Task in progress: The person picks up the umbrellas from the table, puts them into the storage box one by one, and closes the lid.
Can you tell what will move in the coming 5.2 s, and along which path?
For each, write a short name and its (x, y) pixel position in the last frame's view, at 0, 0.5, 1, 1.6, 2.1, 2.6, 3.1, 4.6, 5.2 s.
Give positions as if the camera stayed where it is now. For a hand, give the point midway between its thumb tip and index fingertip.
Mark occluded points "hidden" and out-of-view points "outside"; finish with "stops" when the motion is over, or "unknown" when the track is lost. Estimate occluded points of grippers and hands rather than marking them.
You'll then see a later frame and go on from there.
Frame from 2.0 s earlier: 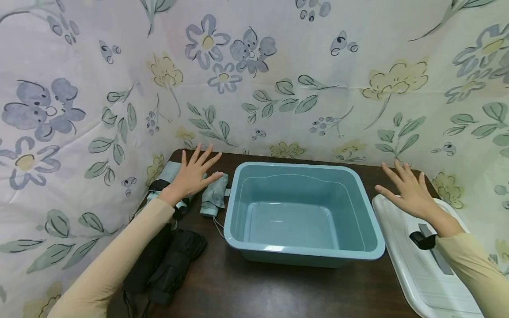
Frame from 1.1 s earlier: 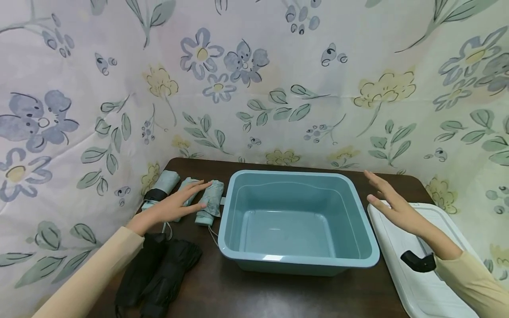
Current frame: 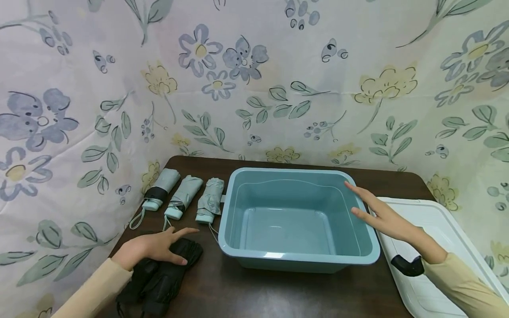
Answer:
black folded umbrella: (171, 276) (171, 276) (173, 275) (182, 257) (184, 236) (185, 227) (189, 213) (243, 199) (265, 203)
left hand: (190, 247) (192, 257) (193, 258) (196, 237) (194, 223) (192, 204) (197, 184) (253, 170) (275, 176)

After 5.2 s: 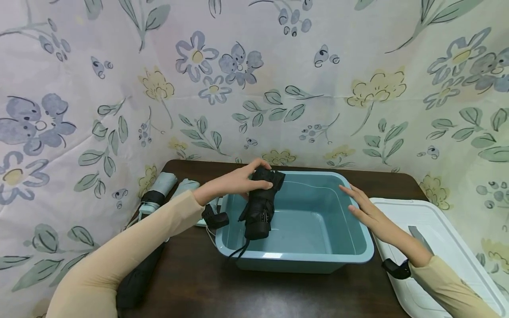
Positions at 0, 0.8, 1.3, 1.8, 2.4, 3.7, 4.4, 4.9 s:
black folded umbrella: (261, 203) (287, 213) (302, 218) (308, 224) (315, 228) (320, 232) stops
left hand: (270, 177) (296, 188) (310, 194) (315, 203) (322, 209) (325, 215) (313, 212) (310, 216)

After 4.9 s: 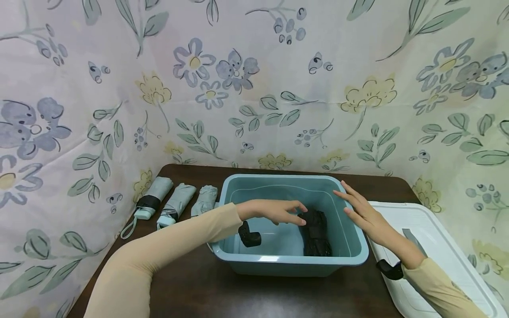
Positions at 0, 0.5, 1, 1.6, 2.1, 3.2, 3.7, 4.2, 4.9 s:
left hand: (305, 218) (298, 221) (269, 216) (234, 217) (200, 221) (163, 246) (154, 261) (153, 261) (150, 249)

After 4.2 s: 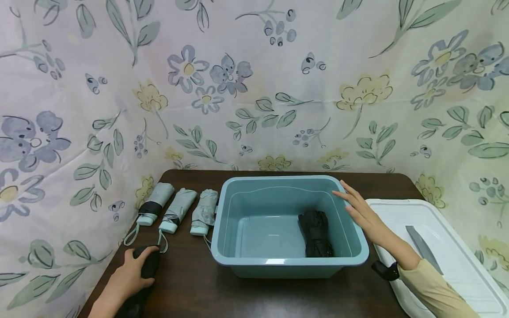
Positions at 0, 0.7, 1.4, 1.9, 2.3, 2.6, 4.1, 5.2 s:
black folded umbrella: (138, 280) (142, 276) (149, 260) (156, 243) (170, 234) (182, 228) (254, 214) (283, 221)
left hand: (155, 265) (152, 254) (156, 233) (160, 217) (176, 207) (188, 200) (263, 187) (290, 199)

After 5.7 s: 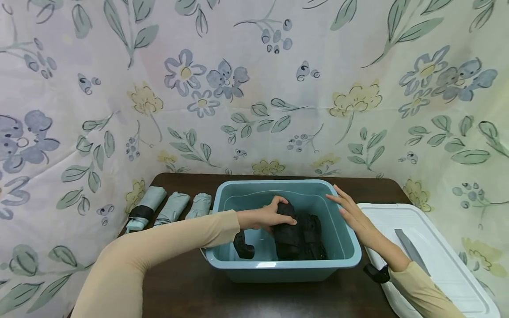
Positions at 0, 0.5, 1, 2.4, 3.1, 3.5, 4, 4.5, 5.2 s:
left hand: (292, 213) (295, 220) (297, 222) (295, 218) (297, 218) (284, 213) (264, 200) (238, 191) (210, 189)

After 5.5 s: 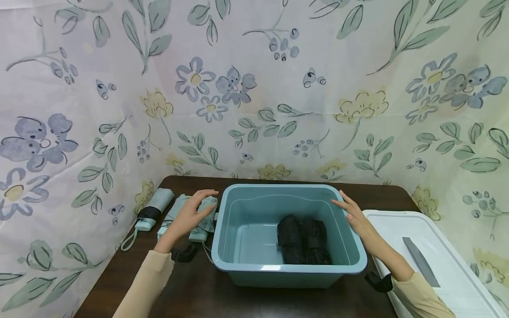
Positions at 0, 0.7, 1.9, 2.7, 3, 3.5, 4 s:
light blue folded umbrella: (204, 219) (204, 219) (207, 215) (201, 213) (197, 208) (196, 201) (198, 197)
left hand: (215, 201) (214, 217) (215, 217) (207, 213) (203, 207) (200, 199) (202, 192)

